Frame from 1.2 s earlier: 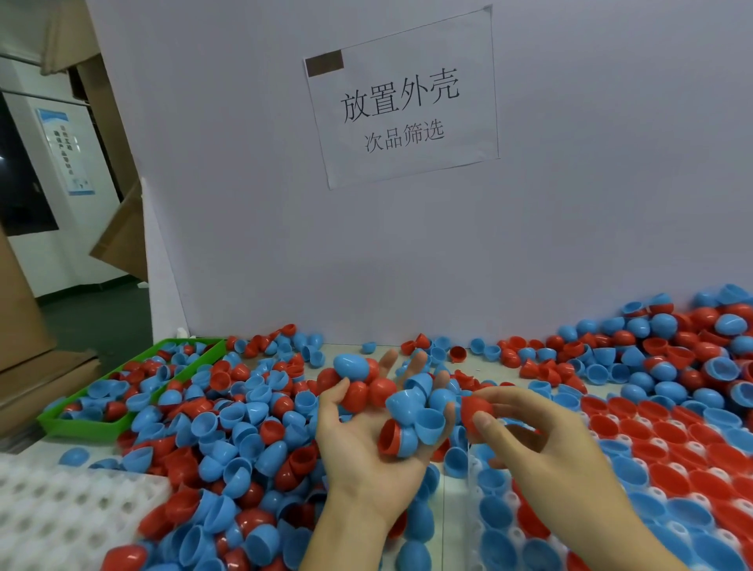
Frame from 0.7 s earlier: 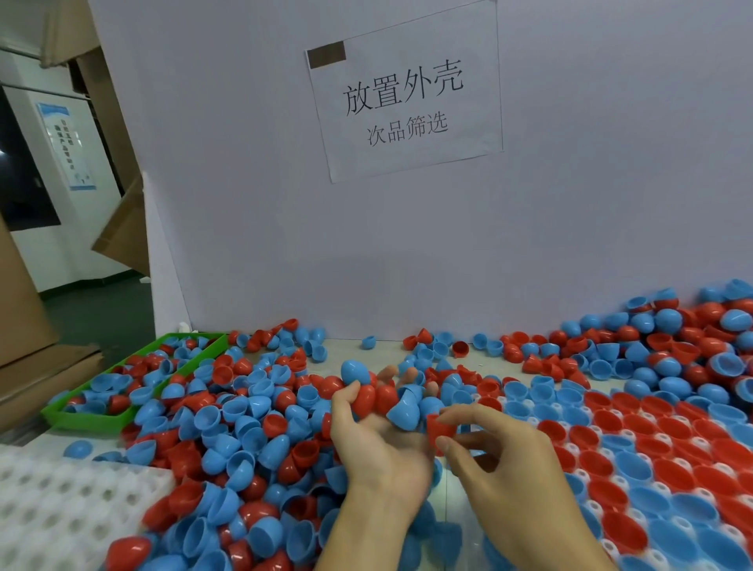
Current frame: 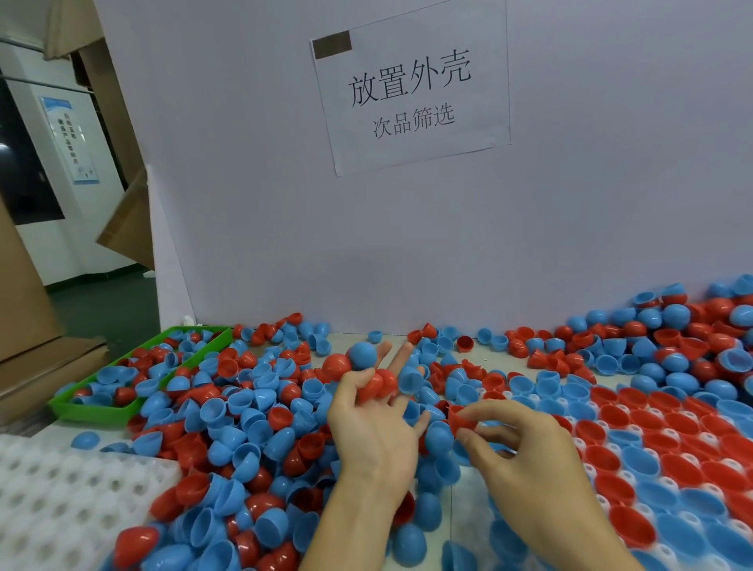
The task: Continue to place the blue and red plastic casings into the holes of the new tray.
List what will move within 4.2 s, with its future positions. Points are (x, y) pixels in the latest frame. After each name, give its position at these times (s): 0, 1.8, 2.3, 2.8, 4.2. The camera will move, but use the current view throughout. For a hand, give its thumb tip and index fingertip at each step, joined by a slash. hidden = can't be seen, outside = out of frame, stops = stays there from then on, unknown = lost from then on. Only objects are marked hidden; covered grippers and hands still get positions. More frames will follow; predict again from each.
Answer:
handful of red and blue casings: (367, 374) hidden hidden (427, 412) (445, 416)
blue plastic casing: hidden (465, 399) (486, 405) (505, 386) hidden
right hand: (452, 433)/(447, 427) (464, 399)/(464, 367) (489, 409)/(482, 372) (504, 379)/(504, 373) (453, 426)/(447, 376)

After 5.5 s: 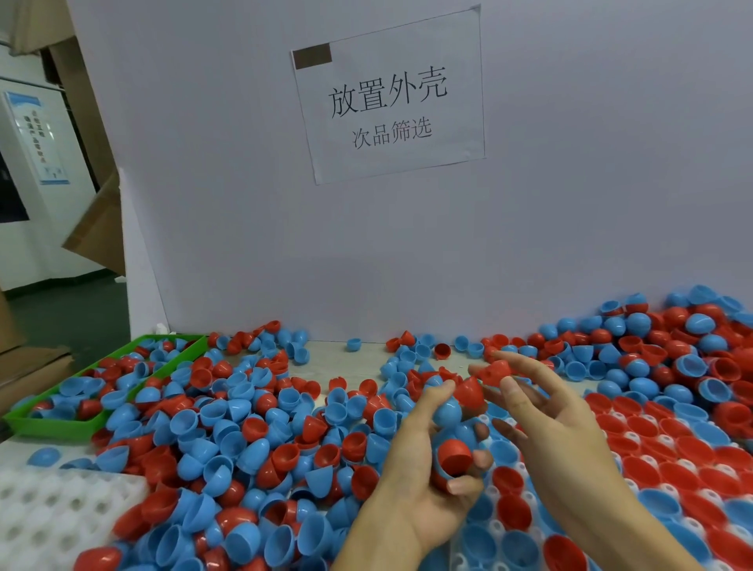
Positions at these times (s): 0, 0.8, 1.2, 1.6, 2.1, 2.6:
handful of red and blue casings: (454, 430) (223, 347) (141, 362) (401, 385) (456, 425) (449, 422)
left hand: (467, 386)/(491, 412) (236, 306)/(236, 320) (159, 315)/(155, 341) (402, 319)/(420, 367) (459, 372)/(484, 401) (508, 419)/(485, 415)
right hand: (504, 377)/(493, 352) (511, 394)/(492, 375) (486, 407)/(465, 396) (459, 393)/(437, 386) (494, 393)/(477, 389) (486, 396)/(479, 432)

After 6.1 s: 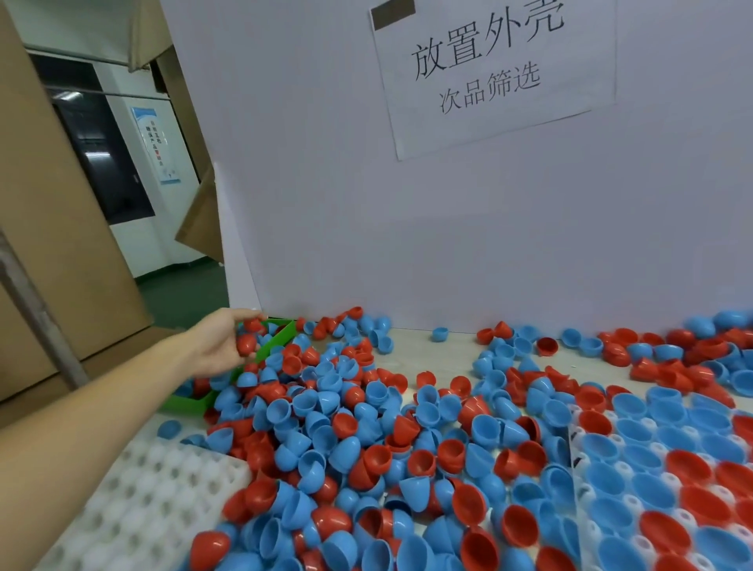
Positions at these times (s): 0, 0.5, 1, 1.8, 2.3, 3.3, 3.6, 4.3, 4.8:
handful of red and blue casings: hidden hidden (469, 460) (450, 372) (626, 493) (594, 484) (588, 481) (501, 464) (527, 461)
blue plastic casing: hidden hidden hidden hidden (633, 439) (693, 423) (715, 439) (672, 456) (646, 450)
left hand: (264, 318)/(272, 321) (328, 339)/(340, 329) (500, 530)/(518, 436) (452, 321)/(449, 322) (623, 403)/(612, 386) (575, 394)/(591, 399) (575, 396)/(584, 402) (481, 396)/(481, 389) (532, 405)/(532, 397)

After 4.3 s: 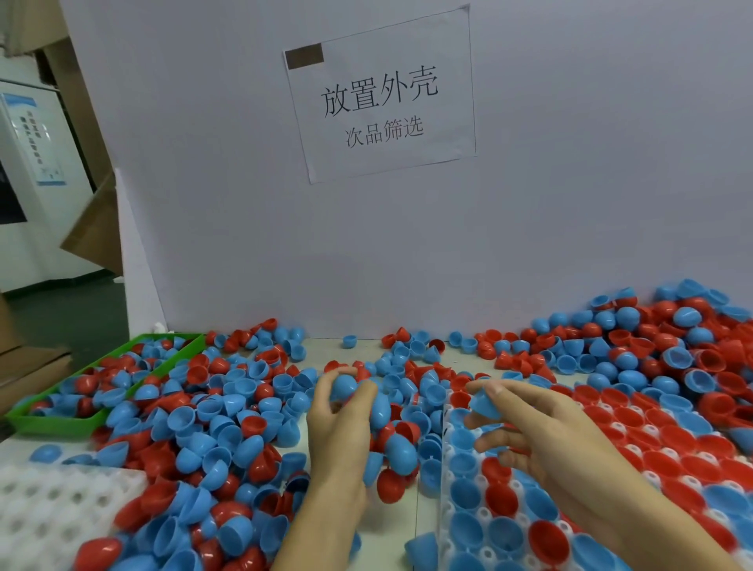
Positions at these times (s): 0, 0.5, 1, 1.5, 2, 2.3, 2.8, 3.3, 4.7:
handful of red and blue casings: (384, 436) (403, 430) hidden hidden hidden hidden hidden hidden hidden
red plastic casing: hidden hidden hidden hidden hidden hidden hidden (511, 383) (501, 394)
left hand: (370, 382)/(369, 375) (407, 384)/(409, 380) (377, 384)/(378, 368) (404, 408)/(398, 397) (356, 365)/(337, 395) (377, 348)/(366, 354) (427, 341)/(417, 347) (435, 345)/(443, 351) (147, 347)/(112, 339)
right hand: (487, 384)/(461, 385) (479, 391)/(464, 384) (461, 399)/(450, 397) (481, 408)/(462, 398) (592, 364)/(573, 355) (580, 369)/(563, 360) (546, 380)/(530, 374) (527, 373)/(515, 370) (510, 390)/(500, 382)

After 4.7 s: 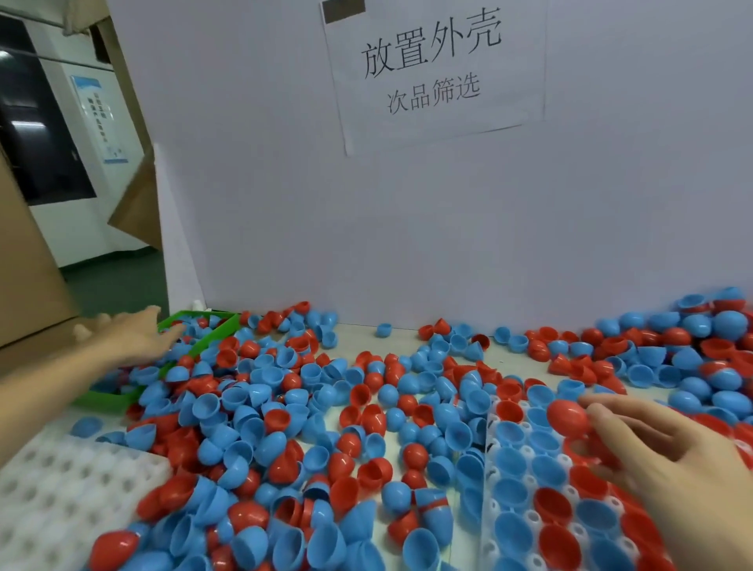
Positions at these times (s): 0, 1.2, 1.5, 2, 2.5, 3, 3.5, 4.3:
red plastic casing: (568, 418) (599, 418) (624, 413) (650, 414) (640, 419) (642, 421) (642, 420) (634, 423)
left hand: (183, 327)/(152, 317) (461, 435)/(478, 377) (449, 418)/(464, 395) (501, 421)/(504, 400) (514, 433)/(561, 407) (533, 427)/(540, 418) (523, 392)/(533, 383) (462, 405)/(470, 396)
right hand: (580, 414)/(569, 405) (619, 402)/(608, 396) (648, 398)/(635, 392) (674, 398)/(658, 394) (662, 401)/(646, 393) (665, 403)/(650, 392) (665, 401)/(650, 390) (656, 404)/(641, 395)

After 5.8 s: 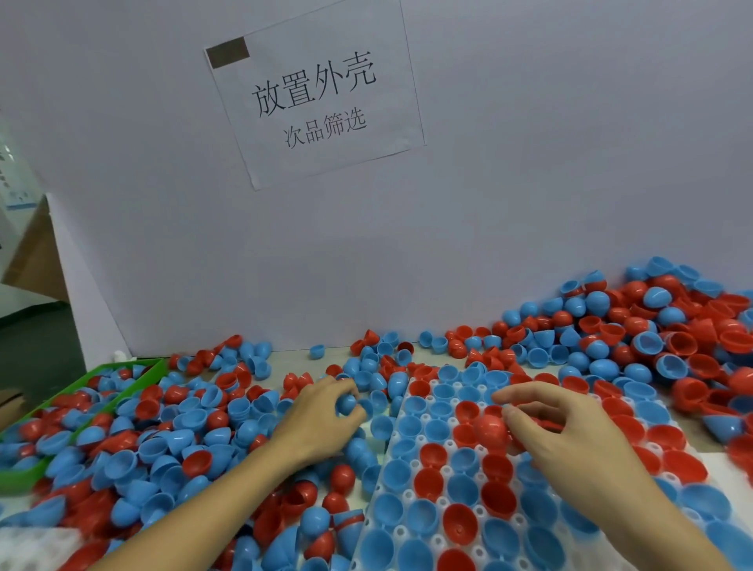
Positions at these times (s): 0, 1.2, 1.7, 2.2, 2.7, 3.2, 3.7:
handful of mostly blue casings: (349, 406) (330, 464) (333, 461) (342, 471) (332, 465) (323, 487) (307, 488)
red plastic casing: (492, 431) (442, 429) (378, 467) (384, 488) (608, 542) outside outside
left hand: (361, 403)/(355, 410) (324, 394)/(333, 421) (314, 389)/(324, 413) (323, 394)/(339, 401) (311, 386)/(325, 408) (306, 416)/(321, 429) (288, 419)/(297, 453)
right hand: (499, 403)/(488, 396) (442, 436)/(445, 405) (404, 424)/(375, 431) (369, 480)/(378, 456) (579, 522)/(574, 518) outside/(576, 530) (313, 546)/(326, 530)

